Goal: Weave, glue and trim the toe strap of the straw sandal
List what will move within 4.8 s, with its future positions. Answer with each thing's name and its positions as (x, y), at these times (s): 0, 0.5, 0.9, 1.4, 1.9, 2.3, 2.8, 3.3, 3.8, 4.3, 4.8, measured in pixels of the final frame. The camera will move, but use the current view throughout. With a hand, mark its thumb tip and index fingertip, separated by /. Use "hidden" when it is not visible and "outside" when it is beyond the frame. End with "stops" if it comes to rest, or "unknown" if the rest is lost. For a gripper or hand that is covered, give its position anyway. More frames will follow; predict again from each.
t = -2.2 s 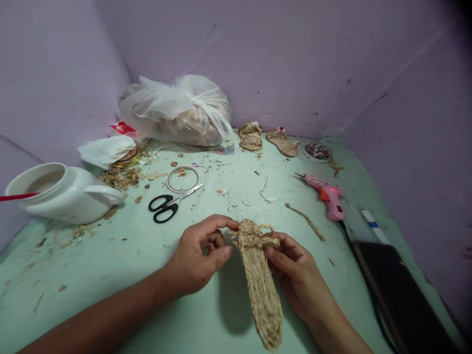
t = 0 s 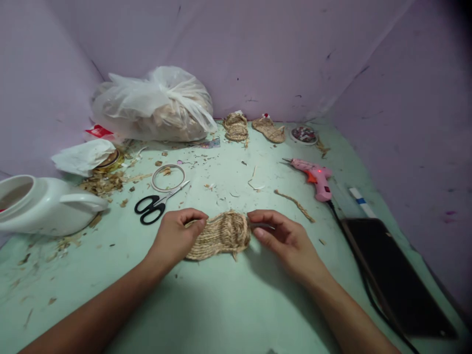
woven straw sandal with toe strap: (218, 237) (228, 254) (236, 253) (237, 253) (235, 252) (235, 253) (238, 255) (242, 250) stops
left hand: (207, 222)/(208, 224) (210, 237)/(209, 242) (227, 231)/(233, 230) (244, 242)/(250, 238) (240, 237)/(248, 232) (237, 236)/(245, 235) (238, 234)/(251, 230) (231, 228)/(236, 214) (236, 220)/(239, 218) (230, 224)/(238, 216) (229, 222)/(237, 216)
right hand: (256, 228)/(250, 221) (246, 244)/(241, 220) (257, 244)/(262, 236) (242, 251)/(252, 262) (243, 250)/(242, 261) (243, 251)/(244, 263) (246, 252)/(247, 262) (251, 236)/(255, 210) (246, 222)/(242, 216) (265, 239)/(257, 233) (257, 227)/(260, 224)

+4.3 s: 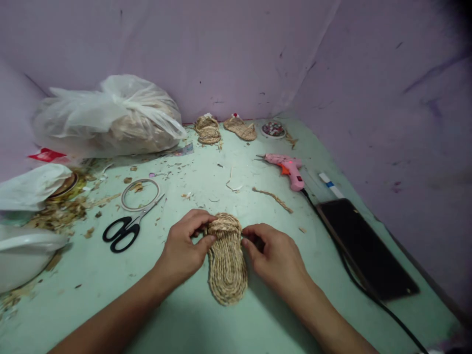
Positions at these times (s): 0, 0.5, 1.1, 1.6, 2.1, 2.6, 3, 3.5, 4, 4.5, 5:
woven straw sandal with toe strap: (226, 258) (226, 258) (223, 261) (226, 261) (230, 261) (234, 250) (227, 251) (224, 251) (221, 252) (231, 254) (230, 255)
left hand: (211, 233)/(218, 223) (210, 232)/(217, 224) (216, 237)/(217, 226) (217, 240)/(216, 231) (218, 238)/(215, 237) (218, 231)/(217, 225) (215, 229)/(216, 213) (197, 232)/(204, 230) (202, 234)/(202, 228) (212, 231)/(211, 223) (211, 234)/(215, 234)
right hand: (248, 241)/(241, 236) (236, 232)/(240, 228) (233, 227)/(238, 237) (238, 226)/(246, 235) (241, 227)/(246, 233) (245, 230)/(246, 221) (238, 236)/(244, 238) (228, 223)/(227, 214) (228, 234)/(237, 211) (229, 225)/(227, 222) (231, 226)/(232, 219)

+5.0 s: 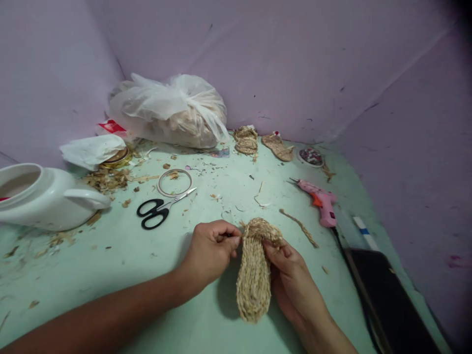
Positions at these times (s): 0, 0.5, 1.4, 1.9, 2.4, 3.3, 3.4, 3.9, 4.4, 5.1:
woven straw sandal with toe strap: (255, 268) (258, 267) (249, 253) (251, 253) (256, 258) (249, 265) (249, 266) (251, 265) stops
left hand: (239, 240)/(243, 243) (240, 242)/(246, 247) (244, 238)/(243, 235) (243, 235)/(239, 230) (250, 226)/(239, 242) (248, 236)/(241, 247) (248, 237)/(241, 246) (245, 236)/(238, 249) (245, 235)/(236, 246) (240, 232)/(233, 252)
right hand: (262, 240)/(261, 233) (265, 240)/(264, 231) (259, 244)/(261, 221) (279, 231)/(276, 228) (274, 236)/(275, 229) (267, 245)/(269, 231) (266, 248)/(269, 232) (270, 243)/(273, 229) (270, 245)/(274, 231) (271, 236)/(273, 231)

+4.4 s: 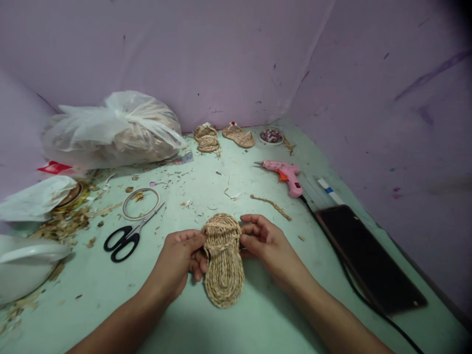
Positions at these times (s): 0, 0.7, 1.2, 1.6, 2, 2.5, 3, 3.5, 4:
woven straw sandal with toe strap: (223, 260) (225, 259) (223, 268) (218, 270) (219, 272) (227, 250) (225, 253) (223, 256) (221, 255)
left hand: (213, 236)/(208, 250) (209, 234)/(206, 256) (214, 246)/(221, 244) (210, 249)/(215, 247) (209, 254)/(217, 249) (188, 224)/(192, 220) (202, 243)/(208, 240) (207, 237)/(213, 232) (206, 234)/(211, 237)
right hand: (237, 237)/(242, 221) (236, 229)/(243, 221) (223, 250)/(229, 226) (216, 256)/(220, 232) (219, 259)/(221, 231) (239, 238)/(241, 218) (232, 235)/(227, 230) (227, 236)/(223, 223) (218, 229)/(213, 223)

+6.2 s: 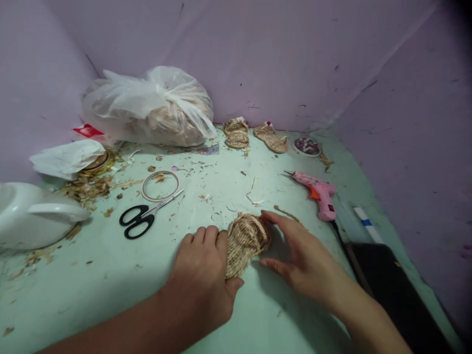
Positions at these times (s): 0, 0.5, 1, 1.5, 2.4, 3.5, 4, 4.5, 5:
woven straw sandal with toe strap: (240, 247) (236, 245) (234, 245) (234, 236) (247, 246) (233, 265) (235, 268) stops
left hand: (232, 277)/(227, 248) (221, 271)/(225, 237) (222, 271)/(224, 237) (211, 251)/(222, 227) (221, 283)/(242, 267) (214, 236)/(212, 238) (215, 245)/(220, 249) (210, 245)/(215, 229) (214, 249)/(219, 236)
right hand: (265, 254)/(263, 213) (268, 252)/(277, 217) (255, 232)/(261, 207) (260, 234)/(267, 211) (260, 237)/(257, 230) (256, 244)/(253, 234) (252, 247)/(251, 247) (251, 247)/(247, 238) (249, 246)/(242, 236)

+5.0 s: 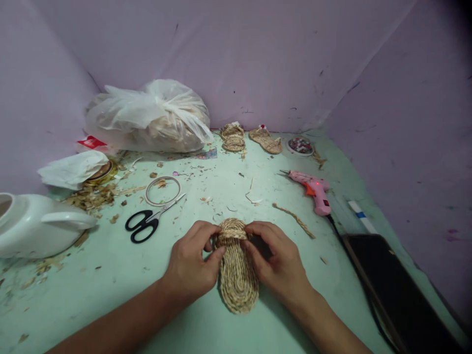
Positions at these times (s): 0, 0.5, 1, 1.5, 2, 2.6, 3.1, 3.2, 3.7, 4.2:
woven straw sandal with toe strap: (237, 265) (235, 265) (235, 265) (235, 265) (231, 249) (234, 256) (232, 262) (232, 262) (231, 257) (235, 262)
left hand: (217, 247)/(221, 235) (217, 234)/(216, 237) (214, 237)/(216, 237) (216, 264)/(214, 277) (226, 246)/(213, 245) (230, 247)/(219, 245) (235, 254)/(227, 249) (236, 254)/(227, 248) (233, 251)/(226, 248) (234, 253)/(229, 255)
right hand: (250, 242)/(243, 233) (250, 233)/(244, 232) (253, 237)/(248, 228) (258, 248)/(250, 242) (255, 237)/(253, 225) (254, 234)/(251, 244) (250, 235)/(250, 246) (249, 234)/(251, 246) (255, 232)/(252, 227) (246, 244)/(251, 220)

